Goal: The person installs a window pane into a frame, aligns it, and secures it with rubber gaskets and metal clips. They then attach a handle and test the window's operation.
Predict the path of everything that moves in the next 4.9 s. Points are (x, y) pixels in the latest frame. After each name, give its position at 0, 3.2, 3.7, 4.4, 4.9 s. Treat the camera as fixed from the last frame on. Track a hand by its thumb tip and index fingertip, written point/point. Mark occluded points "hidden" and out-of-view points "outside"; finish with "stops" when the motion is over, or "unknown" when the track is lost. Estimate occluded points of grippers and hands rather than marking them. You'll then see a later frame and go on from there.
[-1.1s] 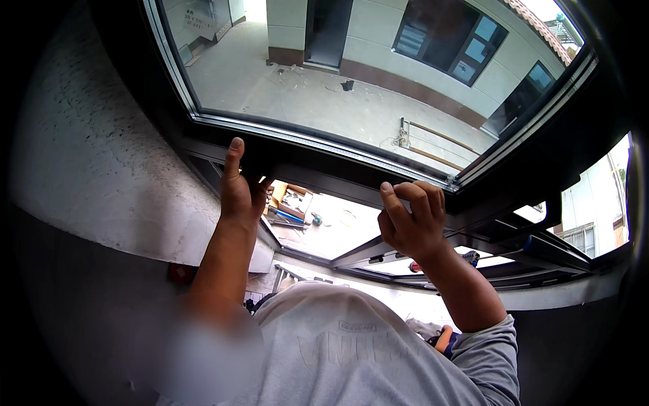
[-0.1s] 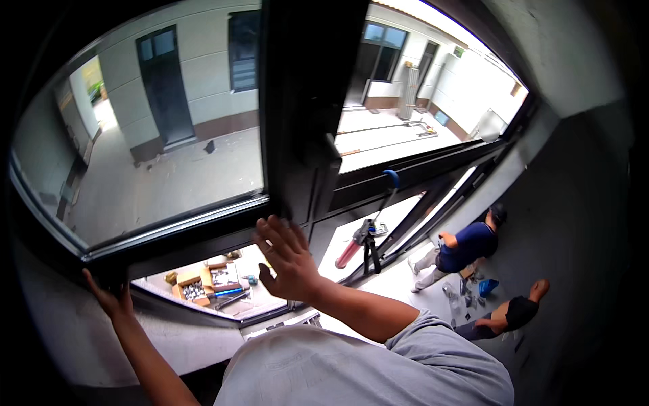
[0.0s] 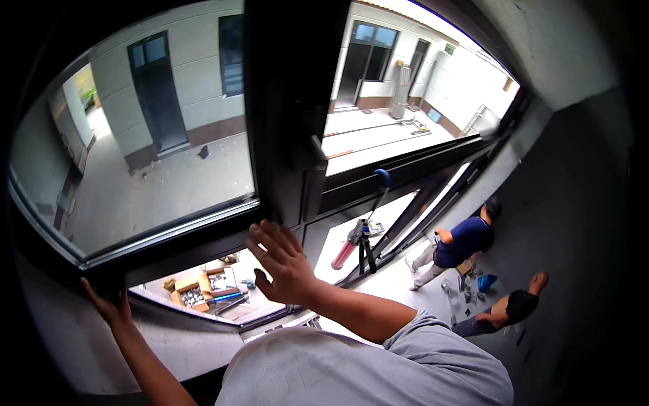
left hand: (82, 277)/(96, 265) (136, 247)/(130, 260) (120, 251)/(115, 265) (127, 244)/(119, 258) (136, 243)/(127, 258)
right hand: (265, 267)/(254, 241) (401, 164)/(402, 166) (401, 165)/(401, 165) (404, 164)/(403, 159) (403, 151)/(403, 153)

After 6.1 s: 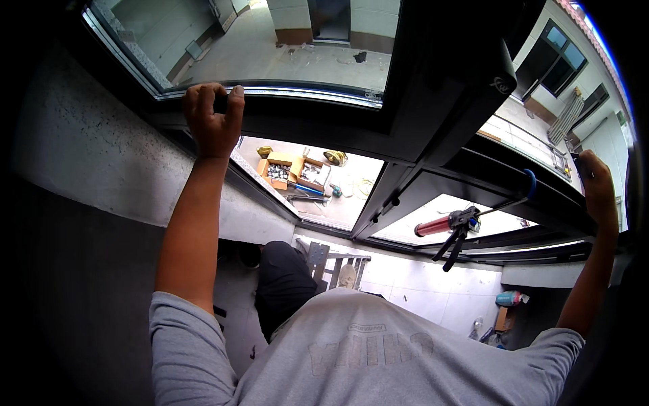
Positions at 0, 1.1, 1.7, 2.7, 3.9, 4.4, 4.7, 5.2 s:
long black glazing bead strip: (578, 167) (417, 228) (267, 96) outside hidden hidden hidden hidden
left hand: (241, 89)/(225, 98) (424, 239)/(420, 235) (280, 96)/(299, 85) unknown
right hand: (581, 165)/(579, 162) (398, 201)/(384, 174) (451, 210)/(451, 154) unknown

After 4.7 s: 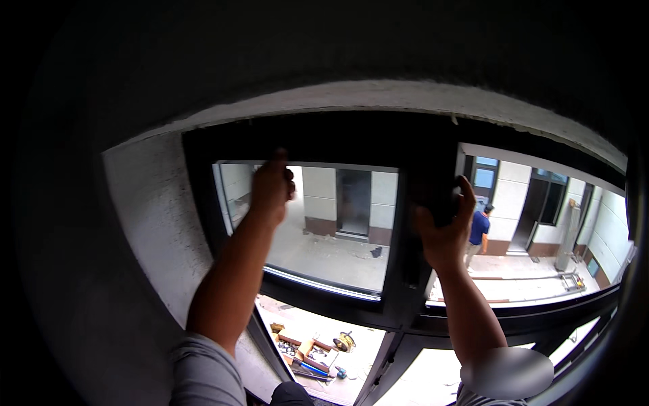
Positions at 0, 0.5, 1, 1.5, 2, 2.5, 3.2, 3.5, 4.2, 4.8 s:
left hand: (281, 151)/(286, 171) (398, 228)/(389, 222) (307, 324)/(303, 325) outside/(293, 405) (367, 395)/outside (385, 390)/(538, 371) (294, 353)/(374, 361) (261, 359)/outside (387, 390)/(393, 390) (390, 405)/outside
right hand: (422, 211)/(462, 180) (422, 219)/(462, 189) (460, 299)/(465, 295) (448, 305)/(456, 310) (458, 305)/(466, 313) (470, 300)/(476, 309) (473, 300)/(479, 310) (471, 302)/(478, 311) (455, 302)/(463, 307) (457, 301)/(464, 307)

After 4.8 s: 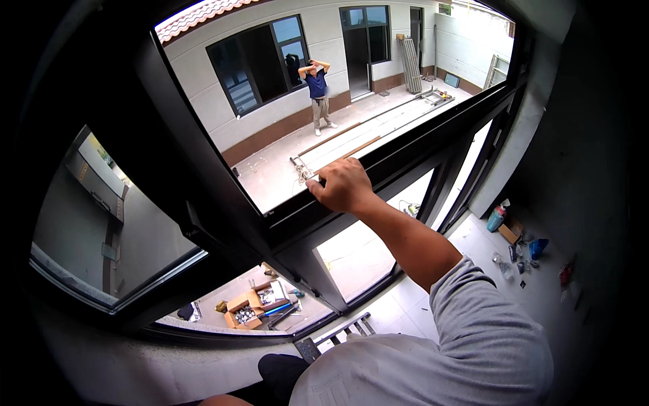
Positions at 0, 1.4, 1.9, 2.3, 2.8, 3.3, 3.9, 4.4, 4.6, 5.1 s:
left hand: (323, 349)/(344, 336) (325, 380)/(318, 373) (337, 390)/(338, 394) (333, 397)/(337, 400) (333, 401)/(335, 404) (366, 380)/(348, 388) (361, 382)/(341, 390) (337, 382)/(317, 389) (336, 382)/(317, 388) (335, 374)/(315, 379)
right hand: (311, 182)/(326, 180) (328, 172)/(344, 177) (306, 188)/(312, 187) (301, 195)/(316, 198) (333, 169)/(343, 169) (370, 111)/(363, 101) (307, 135)/(309, 137) (272, 181)/(262, 174) (254, 194)/(248, 187) (251, 169)/(251, 168)

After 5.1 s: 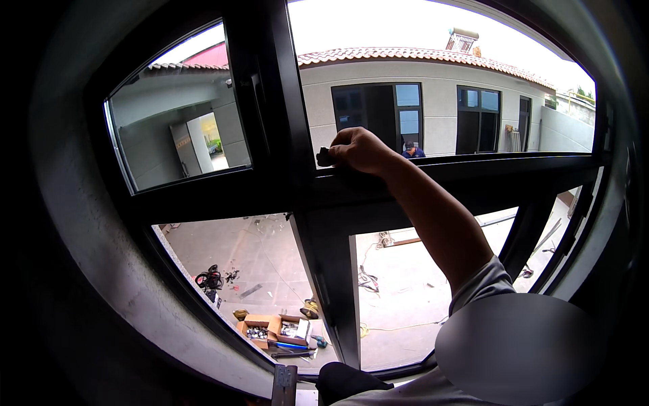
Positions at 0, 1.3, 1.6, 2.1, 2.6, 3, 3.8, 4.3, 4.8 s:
small black plastic spacer block: (324, 157) (389, 150) (382, 150) (394, 185) (394, 185) (390, 184) (364, 250) (410, 211) (418, 189)
small black plastic spacer block: (324, 159) (389, 153) (382, 152) (393, 188) (392, 187) (389, 187) (350, 248) (345, 273) (330, 305)
left hand: outside outside/(281, 404) (298, 400)/(282, 386) (291, 396)/(283, 383) (307, 355)/(303, 347) (294, 368)/(292, 358) (346, 248)/(347, 245) (342, 275)/(344, 271) (325, 311)/(327, 305)
right hand: (329, 150)/(330, 153) (398, 143)/(403, 141) (390, 144)/(397, 145) (402, 184)/(409, 183) (403, 185)/(408, 183) (401, 183)/(406, 181) (371, 251)/(368, 252) (421, 211)/(419, 210) (423, 187)/(423, 188)

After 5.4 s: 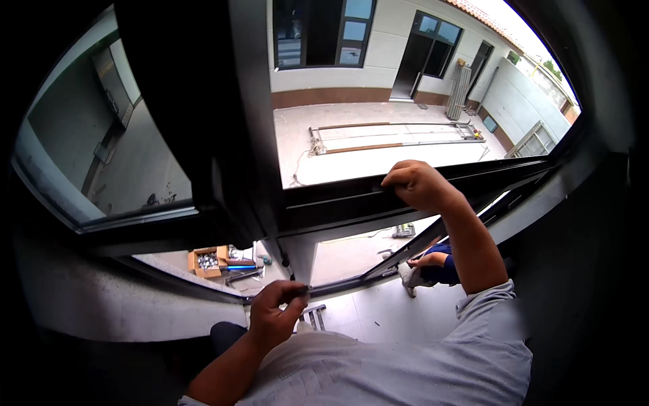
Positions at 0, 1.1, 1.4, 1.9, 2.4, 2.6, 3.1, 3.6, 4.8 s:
small black plastic spacer block: (302, 291) (385, 241) (454, 175) (458, 177) (483, 175) (498, 169) (492, 178) hidden hidden
left hand: (304, 297)/(302, 289) (357, 275)/(354, 248) (352, 225)/(345, 181) (349, 233)/(342, 188) (338, 240)/(328, 194) (329, 242)/(322, 194) (329, 241)/(322, 194) (339, 240)/(329, 208) (297, 282)/(291, 279)
right hand: (396, 187)/(386, 185) (387, 247)/(384, 229) (447, 179)/(450, 175) (452, 184)/(452, 183) (481, 180)/(485, 178) (493, 167)/(504, 173) (486, 178)/(492, 175) (484, 178)/(489, 174) (304, 128)/(278, 134)

